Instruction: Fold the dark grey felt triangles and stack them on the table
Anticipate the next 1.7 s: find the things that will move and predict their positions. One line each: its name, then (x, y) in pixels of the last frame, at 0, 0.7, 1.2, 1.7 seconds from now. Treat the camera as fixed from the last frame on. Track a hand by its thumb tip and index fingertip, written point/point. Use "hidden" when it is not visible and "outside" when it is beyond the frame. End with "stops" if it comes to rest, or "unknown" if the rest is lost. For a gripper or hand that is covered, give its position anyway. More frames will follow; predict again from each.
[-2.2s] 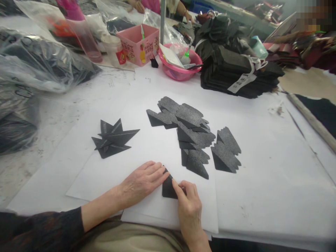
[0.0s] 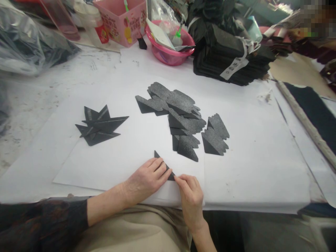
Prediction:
left hand: (165, 174)/(171, 170) (168, 178)/(174, 173) (169, 181)/(177, 177) (168, 180)/(177, 177)

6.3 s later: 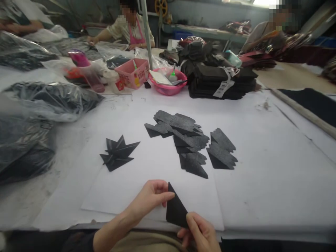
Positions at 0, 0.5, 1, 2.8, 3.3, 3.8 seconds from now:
dark grey felt triangle: (175, 209) (169, 208) (173, 207) (118, 159) stops
dark grey felt triangle: (154, 130) (154, 130) (154, 130) (154, 130) (156, 130) (160, 158)
left hand: (175, 194)/(167, 197) (168, 183)/(170, 184) (174, 190)/(175, 185) (153, 172)/(156, 169) (154, 137)/(154, 131) (156, 159)/(157, 160)
right hand: (187, 213)/(183, 230) (180, 210)/(177, 231) unknown

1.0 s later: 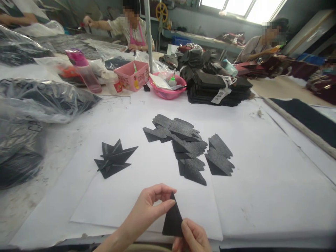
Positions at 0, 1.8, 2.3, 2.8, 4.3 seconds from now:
dark grey felt triangle: (173, 220) (114, 167) stops
dark grey felt triangle: (152, 134) (152, 134) (154, 135) (158, 164) (170, 218)
left hand: (174, 201)/(174, 195) (151, 181)/(155, 177) (152, 143)/(152, 136) (154, 166)/(156, 167) (160, 206)/(166, 198)

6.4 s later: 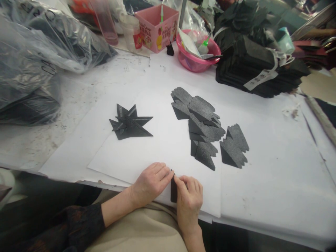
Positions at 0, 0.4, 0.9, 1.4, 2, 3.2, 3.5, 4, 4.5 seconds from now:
dark grey felt triangle: (174, 189) (173, 189) (168, 183) (169, 183) (171, 186) (171, 183) stops
left hand: (170, 177)/(174, 174) (171, 177)/(174, 173) (164, 170)/(168, 166) (163, 172)/(168, 169) (166, 175)/(172, 171) (167, 177)/(175, 174) (169, 181)/(176, 176) (170, 184)/(178, 179) (173, 187)/(179, 182)
right hand: (179, 182)/(174, 177) (179, 182)/(174, 177) (172, 175)/(169, 170) (174, 178)/(171, 173) (179, 183)/(176, 180) (180, 186)/(177, 182) (181, 189)/(176, 184) (183, 194)/(180, 190) (185, 196)/(181, 192)

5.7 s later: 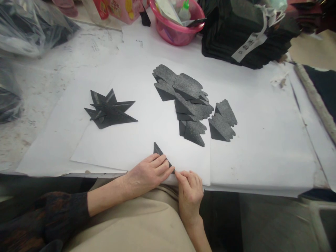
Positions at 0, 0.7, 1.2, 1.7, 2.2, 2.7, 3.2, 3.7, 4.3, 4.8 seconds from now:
dark grey felt triangle: (161, 157) (161, 156) (161, 156) (160, 156) (161, 156) (163, 164) (161, 161) (164, 165) (125, 115) (111, 97)
left hand: (166, 173)/(174, 168) (167, 174)/(176, 170) (167, 174)/(176, 171) (167, 176)/(176, 171) (167, 176)/(176, 172) (156, 161)/(164, 156) (147, 150)/(156, 146) (162, 164)/(165, 157) (122, 115)/(125, 113) (121, 105)/(121, 100)
right hand: (180, 177)/(176, 174) (181, 178)/(176, 175) (182, 179)/(178, 176) (182, 180)/(176, 175) (186, 182)/(181, 175) (181, 181)/(177, 172) (174, 176)/(172, 166) (176, 175)/(171, 167) (199, 138)/(203, 135) (195, 134)/(198, 137)

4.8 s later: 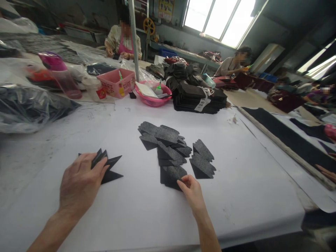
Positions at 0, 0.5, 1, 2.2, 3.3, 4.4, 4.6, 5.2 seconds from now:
dark grey felt triangle: (98, 159) (98, 167) stops
dark grey felt triangle: (174, 179) (178, 179) (182, 178) (165, 223) (162, 224) (162, 225) (162, 226) (155, 218)
left hand: (107, 165)/(108, 160) (165, 187)/(168, 180) (161, 185)/(168, 180) (159, 215)/(157, 217) (156, 210)/(158, 209) (156, 212)/(158, 209) (156, 210)/(159, 206) (150, 207)/(155, 202)
right hand: (178, 179)/(182, 181) (183, 180)/(186, 179) (188, 177)/(192, 179) (165, 214)/(170, 209) (167, 217)/(162, 211) (167, 217)/(160, 211) (166, 217)/(160, 211) (159, 209)/(156, 203)

